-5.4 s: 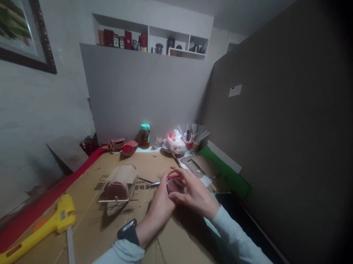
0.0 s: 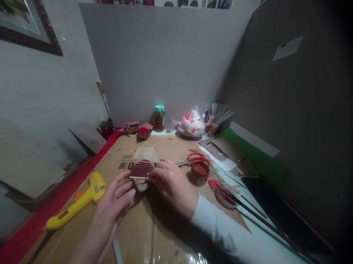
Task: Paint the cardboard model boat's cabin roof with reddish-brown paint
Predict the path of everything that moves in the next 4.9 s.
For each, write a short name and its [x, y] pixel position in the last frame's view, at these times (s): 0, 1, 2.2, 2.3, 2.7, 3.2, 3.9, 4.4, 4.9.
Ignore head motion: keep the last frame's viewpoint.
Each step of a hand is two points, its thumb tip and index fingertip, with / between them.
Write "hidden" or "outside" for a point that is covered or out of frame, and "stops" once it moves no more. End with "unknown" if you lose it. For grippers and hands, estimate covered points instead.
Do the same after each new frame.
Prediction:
cardboard model boat with arched cabin: [143, 168] [137, 172] [136, 174] [136, 175] [136, 175] [135, 177] [135, 174] [133, 173] [137, 170]
left hand: [140, 184]/[131, 171] [136, 185]/[135, 174] [132, 185]/[129, 173] [133, 187]/[128, 175] [135, 189]/[126, 175] [137, 191]/[123, 183] [137, 189]/[131, 193] [138, 186]/[131, 180] [130, 193]/[128, 180]
right hand: [150, 178]/[149, 181] [144, 186]/[143, 188] [148, 194]/[146, 196] [148, 194]/[147, 197] [150, 195]/[150, 200] [148, 198]/[148, 202] [141, 202]/[144, 204] [143, 196]/[141, 196] [137, 192]/[136, 194]

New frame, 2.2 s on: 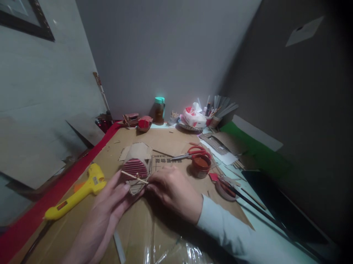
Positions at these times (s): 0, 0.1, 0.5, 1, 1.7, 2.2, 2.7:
left hand: [132, 178]/[128, 165] [133, 179]/[127, 167] [135, 181]/[126, 167] [137, 183]/[122, 175] [137, 182]/[131, 185] [138, 179]/[131, 172] [130, 185]/[128, 173]
right hand: [148, 186]/[147, 188] [149, 186]/[147, 189] [150, 187]/[150, 192] [148, 190]/[149, 194] [142, 194]/[144, 196] [143, 188]/[141, 188] [137, 184]/[136, 186]

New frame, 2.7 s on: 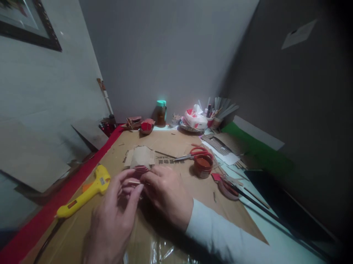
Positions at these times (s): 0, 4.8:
cardboard model boat with arched cabin: [141, 163] outside
left hand: [136, 183]/[133, 173] outside/[21, 200]
right hand: [141, 183]/[141, 186] [73, 220]/[76, 202]

